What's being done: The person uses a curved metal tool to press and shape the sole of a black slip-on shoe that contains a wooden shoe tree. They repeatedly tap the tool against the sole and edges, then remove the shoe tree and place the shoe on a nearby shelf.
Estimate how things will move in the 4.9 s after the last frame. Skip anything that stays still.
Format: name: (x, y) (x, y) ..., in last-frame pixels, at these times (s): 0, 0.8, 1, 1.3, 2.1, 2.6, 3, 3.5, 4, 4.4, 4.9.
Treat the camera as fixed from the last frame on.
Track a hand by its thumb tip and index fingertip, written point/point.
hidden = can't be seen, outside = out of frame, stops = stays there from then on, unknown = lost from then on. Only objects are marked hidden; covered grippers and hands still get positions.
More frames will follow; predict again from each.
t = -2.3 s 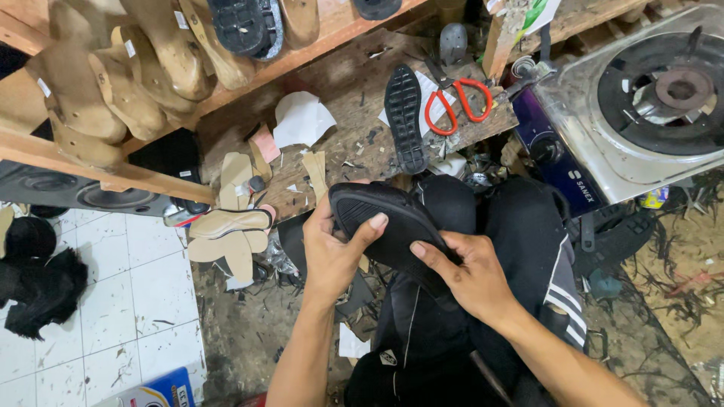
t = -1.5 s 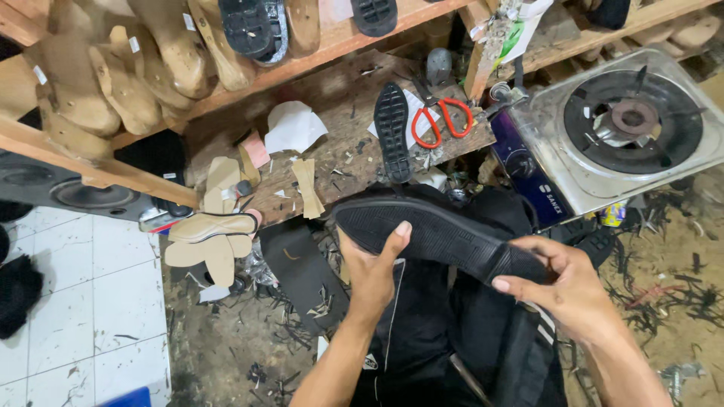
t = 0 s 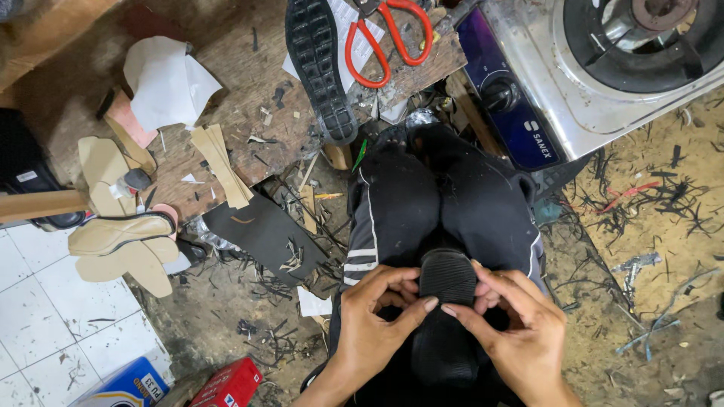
black shoe on a wooden last: (446, 314) (445, 319) (446, 310) (450, 313) (450, 317) (439, 241) (413, 239) (386, 226) (391, 216) (423, 197) (424, 196)
left hand: (431, 302)/(417, 272) (433, 305)/(414, 281) (437, 295)/(413, 251) (476, 315)/(453, 238) (479, 324)/(456, 253) (468, 282)/(443, 228) (429, 271)/(411, 231) (394, 257)/(369, 217) (386, 237)/(358, 211) (410, 229)/(398, 187) (413, 220)/(402, 188)
right hand: (452, 309)/(474, 261) (449, 313)/(474, 250) (454, 306)/(478, 197) (468, 326)/(482, 246) (469, 334)/(473, 293) (463, 265)/(494, 241) (428, 260)/(445, 236) (417, 245)/(424, 230) (421, 236)/(426, 201) (445, 234)/(454, 225) (441, 220)/(453, 209)

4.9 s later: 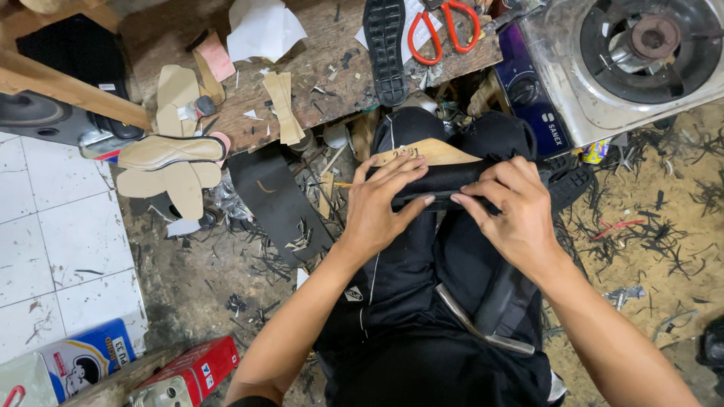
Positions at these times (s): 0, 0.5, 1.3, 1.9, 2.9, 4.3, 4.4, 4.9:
black shoe on a wooden last: (443, 179) (448, 183) (420, 188) (406, 190) (428, 174) (454, 187) (446, 194) (443, 191)
left hand: (429, 203)/(424, 171) (470, 213)/(477, 162) (484, 210)/(486, 161) (481, 209)/(484, 165) (486, 199)/(495, 148) (442, 222)/(438, 182) (439, 229)/(432, 183) (426, 217)/(418, 187)
right hand: (456, 202)/(469, 190) (489, 204)/(502, 190) (498, 208)/(510, 191) (495, 209)/(509, 191) (488, 194)/(506, 154) (449, 220)/(478, 199) (449, 218)/(470, 202) (438, 209)/(472, 175)

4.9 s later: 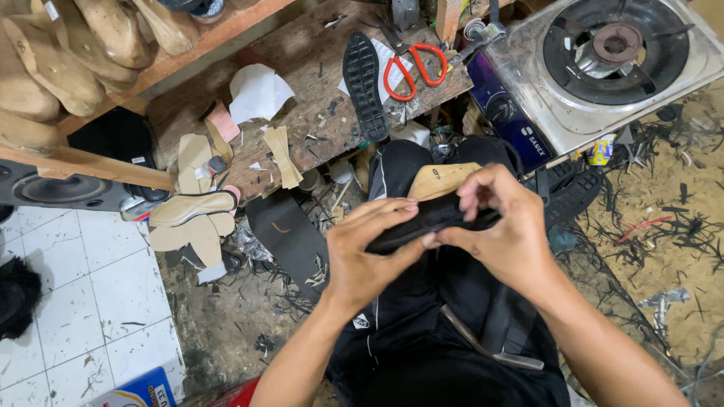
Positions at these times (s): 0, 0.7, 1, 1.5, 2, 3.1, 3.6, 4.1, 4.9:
black shoe on a wooden last: (437, 213) (449, 205) (450, 204) (458, 213) (456, 208) (452, 207) (451, 213) (450, 215) (445, 213)
left hand: (423, 239)/(410, 212) (452, 244)/(442, 221) (459, 232)/(446, 224) (467, 244)/(452, 231) (476, 233)/(456, 226) (457, 229)/(438, 212) (452, 238)/(437, 230) (455, 237)/(436, 229) (433, 244)/(421, 230)
right hand: (436, 231)/(462, 194) (493, 236)/(505, 212) (492, 235)/(506, 214) (491, 246)/(495, 219) (492, 240)/(500, 216) (489, 229)/(484, 193) (473, 233)/(482, 220) (472, 230)/(483, 211) (458, 238)/(464, 222)

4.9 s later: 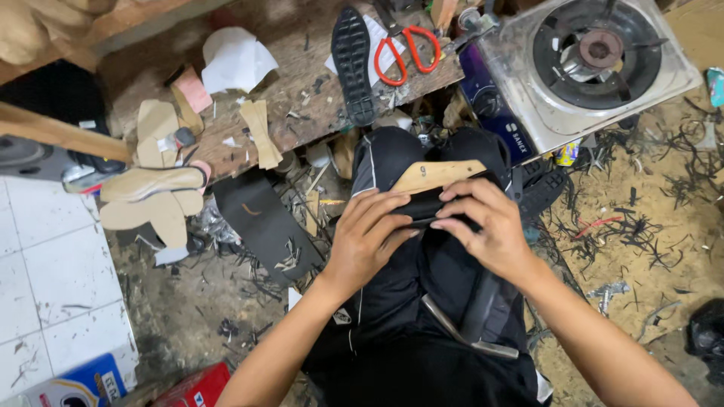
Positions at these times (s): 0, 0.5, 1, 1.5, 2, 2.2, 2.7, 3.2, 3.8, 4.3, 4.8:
black shoe on a wooden last: (425, 203) (427, 208) (419, 203) (416, 212) (425, 213) (423, 210) (437, 217) (437, 212) (392, 177) (401, 177) (430, 178)
left hand: (412, 233)/(401, 219) (418, 229)/(406, 221) (410, 230)/(396, 196) (412, 240)/(405, 202) (411, 234)/(403, 206) (407, 234)/(399, 199) (432, 237)/(428, 203) (440, 229)/(432, 200) (367, 185)/(330, 130) (416, 222)/(354, 141) (453, 270)/(386, 150)
right hand: (436, 229)/(443, 214) (438, 220)/(446, 206) (429, 218)/(432, 199) (423, 234)/(426, 220) (420, 233)/(417, 204) (420, 237)/(416, 192) (472, 247)/(476, 204) (464, 237)/(467, 206) (420, 249)/(429, 182) (436, 232)/(423, 201) (458, 214)/(415, 216)

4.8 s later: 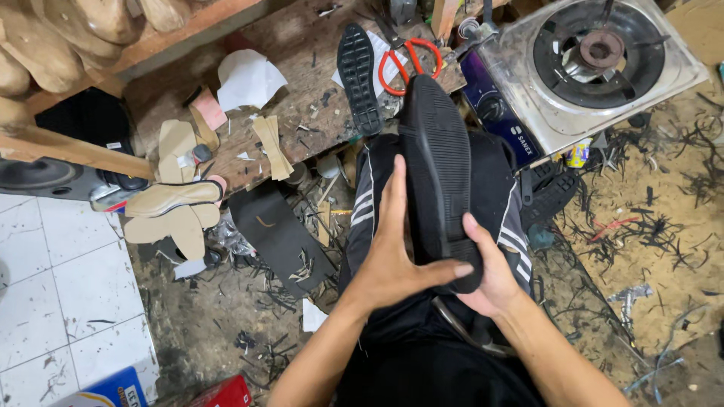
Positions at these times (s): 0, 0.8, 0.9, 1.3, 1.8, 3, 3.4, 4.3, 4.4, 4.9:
black shoe on a wooden last: (438, 183) (458, 182) (458, 181) (468, 173) (423, 224) (439, 296) (450, 311) (460, 311) (462, 314) (461, 319)
curved metal hammer with black handle: (475, 337) (475, 337) (475, 337) (475, 337) (475, 337) (521, 258) (538, 253) (521, 225) (527, 221) (506, 159)
left hand: (465, 273)/(393, 157) (444, 228)/(423, 166) (445, 227)/(422, 166) (430, 222)/(422, 174) (357, 147)/(422, 126) (443, 194)/(472, 221) (451, 203)/(481, 239) (452, 209)/(489, 248) (454, 212)/(492, 251) (456, 212)/(490, 244)
right hand: (469, 219)/(425, 222) (496, 211)/(442, 213) (494, 210)/(443, 212) (498, 213)/(442, 214) (474, 268)/(449, 242) (523, 273)/(503, 262) (525, 289)/(511, 278) (528, 261)/(515, 255) (525, 258)/(512, 252) (497, 222)/(490, 222)

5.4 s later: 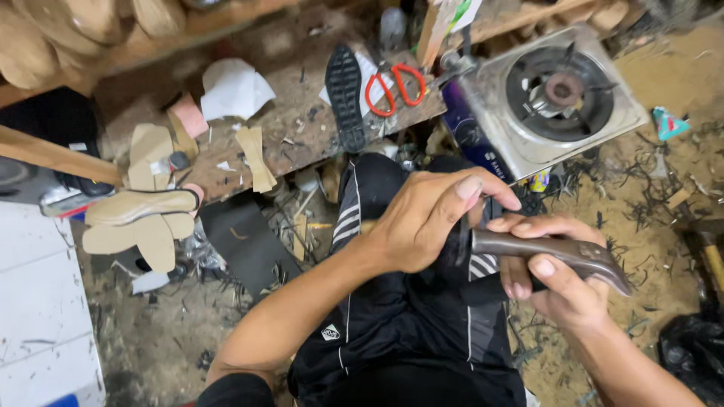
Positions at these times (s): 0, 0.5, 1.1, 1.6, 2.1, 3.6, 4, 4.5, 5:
black shoe on a wooden last: (447, 243) (428, 243) (419, 259) (416, 243) (418, 248) (429, 267) stops
curved metal hammer with black handle: (552, 251) (568, 326) (554, 303) (532, 341) (538, 358) (549, 337) (549, 337) (551, 321) (538, 290)
left hand: (459, 184)/(493, 202) (476, 207)/(490, 237) (436, 235)/(461, 246) (422, 251)/(405, 232) (431, 270)/(417, 255) (445, 306)/(414, 271) (449, 311)/(417, 273) stops
right hand: (537, 258)/(518, 230) (522, 312)/(515, 285) (507, 313)/(493, 289) (504, 340)/(489, 317) (505, 349)/(494, 331) (509, 335)/(499, 320) (521, 335)/(510, 320) (509, 322)/(505, 309) (495, 296)/(493, 285)

